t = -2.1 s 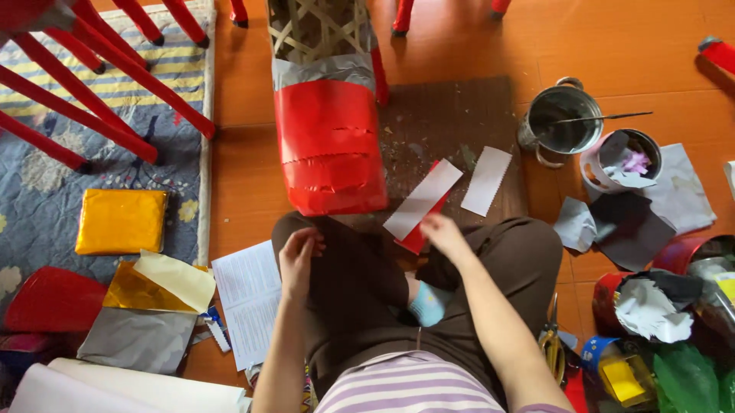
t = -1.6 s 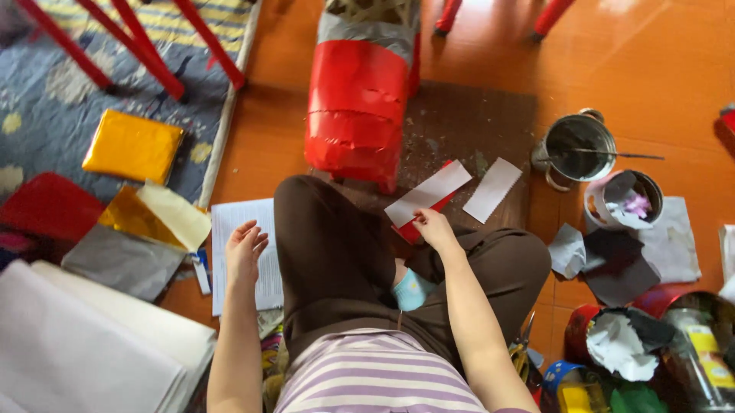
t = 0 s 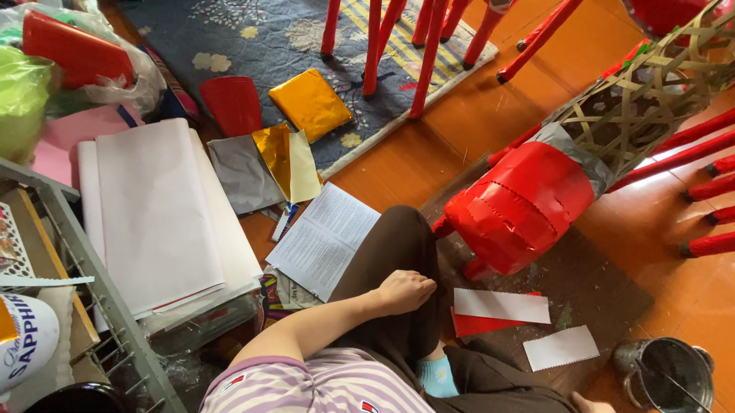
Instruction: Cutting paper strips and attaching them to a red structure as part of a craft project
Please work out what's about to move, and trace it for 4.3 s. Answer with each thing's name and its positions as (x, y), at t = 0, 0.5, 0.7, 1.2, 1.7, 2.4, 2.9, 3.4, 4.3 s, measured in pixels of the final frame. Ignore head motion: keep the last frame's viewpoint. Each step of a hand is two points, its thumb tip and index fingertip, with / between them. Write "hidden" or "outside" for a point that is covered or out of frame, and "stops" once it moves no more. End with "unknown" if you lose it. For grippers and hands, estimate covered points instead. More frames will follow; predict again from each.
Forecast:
gray paper piece: outside outside outside outside outside outside outside outside (474, 320)
left hand: (433, 289)/(429, 288) (436, 290)/(430, 289) (437, 289)/(430, 288) (433, 286)/(426, 290) (446, 280)/(449, 280) (448, 283)/(451, 284) (443, 286)/(443, 284) (467, 299)/(473, 285) (474, 303)/(476, 300)

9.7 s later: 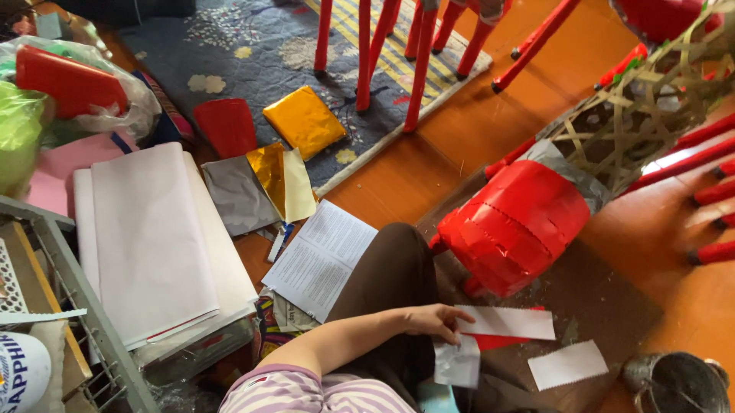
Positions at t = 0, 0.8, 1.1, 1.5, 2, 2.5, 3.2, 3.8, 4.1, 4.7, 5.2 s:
gray paper piece: (457, 361) (461, 366) (452, 374) (451, 374) (463, 374) (458, 349) (469, 319) (458, 329) (456, 334) (454, 336) (441, 314)
wooden glue stick with white tip: hidden hidden hidden (673, 410) (644, 393) (626, 388) (475, 347) (476, 352) (489, 357) (474, 368) (441, 349)
left hand: (458, 344)/(476, 325) (473, 351)/(479, 346) (460, 352)/(471, 353) (460, 360)/(469, 351) (468, 360)/(473, 354) (449, 332)/(451, 323) (449, 315)/(458, 290) (436, 338)/(459, 302) (435, 341)/(464, 305) (441, 314)/(460, 310) (415, 291)/(432, 287)
right hand: (657, 379)/(669, 397) outside (676, 382)/(668, 371) (638, 402)/(639, 394) (609, 399)/(630, 401) (611, 400)/(605, 391) (500, 405)/(494, 387) (503, 408)/(495, 391) (511, 412)/(506, 394) outside/(489, 402) (455, 394)/(459, 382)

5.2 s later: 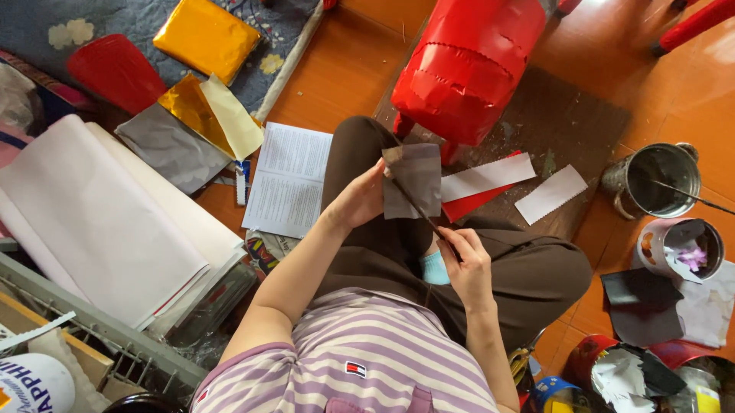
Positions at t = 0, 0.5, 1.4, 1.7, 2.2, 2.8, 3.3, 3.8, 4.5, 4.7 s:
gray paper piece: (412, 180) (384, 147) (391, 149) (389, 146) (419, 166) (419, 185) (416, 185) (422, 185) (441, 200) (457, 205)
wooden glue stick with white tip: (417, 206) (406, 220) (449, 207) (459, 206) (453, 196) (452, 206) (472, 198) (417, 210) (634, 199) (649, 192)
left hand: (380, 167)/(397, 158) (354, 140)/(373, 134) (359, 147)/(374, 128) (356, 149)/(368, 133) (370, 159)/(389, 141) (388, 185)/(402, 161) (393, 176)/(409, 156) (401, 191)/(415, 164) (413, 195)/(430, 169) (424, 191)/(441, 165)
right hand: (441, 239)/(441, 228) (435, 248)/(429, 240) (462, 237)/(466, 229) (469, 236)/(473, 229) (472, 237)/(471, 228) (478, 239)/(476, 231) (488, 238)/(487, 228) (444, 242)/(438, 235) (632, 224)/(632, 216) (639, 205)/(666, 187)

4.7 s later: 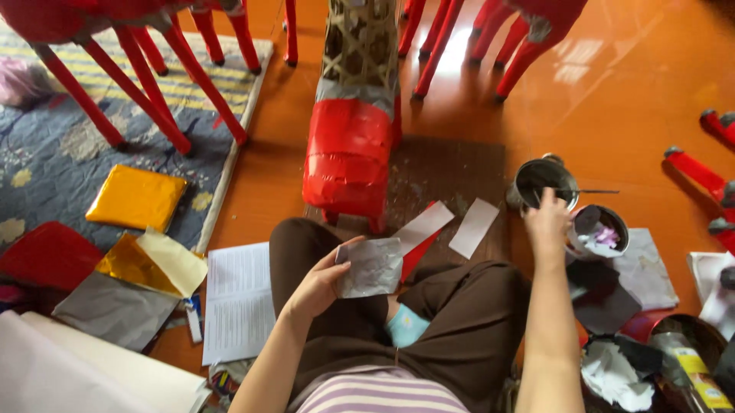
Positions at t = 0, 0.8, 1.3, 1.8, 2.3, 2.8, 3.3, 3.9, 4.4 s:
gray paper piece: (370, 267) (389, 259) (402, 186) (400, 77) (391, 73) (393, 73) (396, 71) (396, 85) (396, 85)
left hand: (352, 264)/(361, 238) (382, 289)/(379, 234) (381, 187)/(388, 167) (397, 67)/(403, 29) (379, 75)/(392, 64) (379, 77)/(394, 58) (375, 78)/(395, 61) (395, 179)/(415, 176) (394, 263)/(395, 254)
right hand: (536, 212)/(546, 192) (413, 260)/(410, 252) (425, 191)/(428, 175) (406, 84)/(420, 66) (393, 100)/(396, 76) (387, 104)/(388, 88) (381, 68)/(383, 95) (427, 255)/(427, 250) (474, 239)/(472, 238)

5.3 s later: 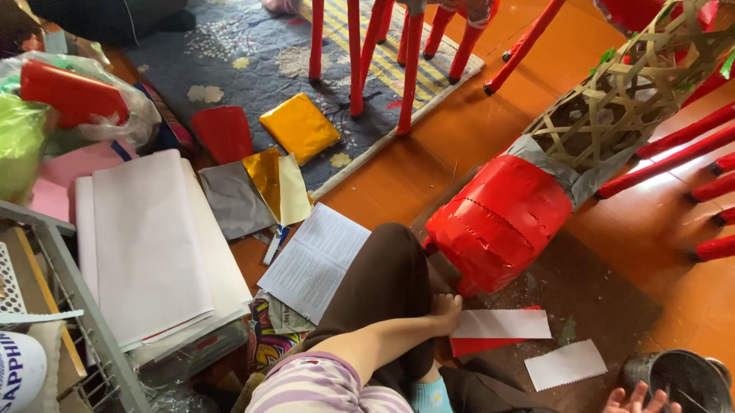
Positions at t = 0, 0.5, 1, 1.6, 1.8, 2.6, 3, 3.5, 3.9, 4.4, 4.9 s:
wooden glue stick with white tip: (662, 405) (655, 401) (640, 384) (644, 363) (575, 334) (504, 328) (482, 365) (506, 349) (520, 290) (530, 303) (525, 309)
long white paper strip: (500, 324) (498, 319) (498, 314) (497, 307) (499, 303) (506, 297) (510, 296) (511, 297) (506, 300) (511, 296) (515, 295)
left hand: (457, 322)/(457, 308) (465, 318)/(462, 311) (462, 323)/(473, 317) (469, 325)/(472, 317) (472, 318)/(472, 311) (473, 322)/(471, 322) (473, 317)/(469, 320) (472, 314)/(469, 318) (468, 317)/(469, 321) (472, 313)/(471, 318) (475, 312)/(473, 314)
right hand: outside/(680, 401) outside (618, 400)/(629, 397) (612, 389)/(616, 384) (555, 367)/(559, 358) (493, 366)/(497, 350) (476, 411)/(477, 392) (495, 396)/(501, 378) (508, 323)/(507, 310) (517, 340)/(520, 321) (514, 342)/(510, 329)

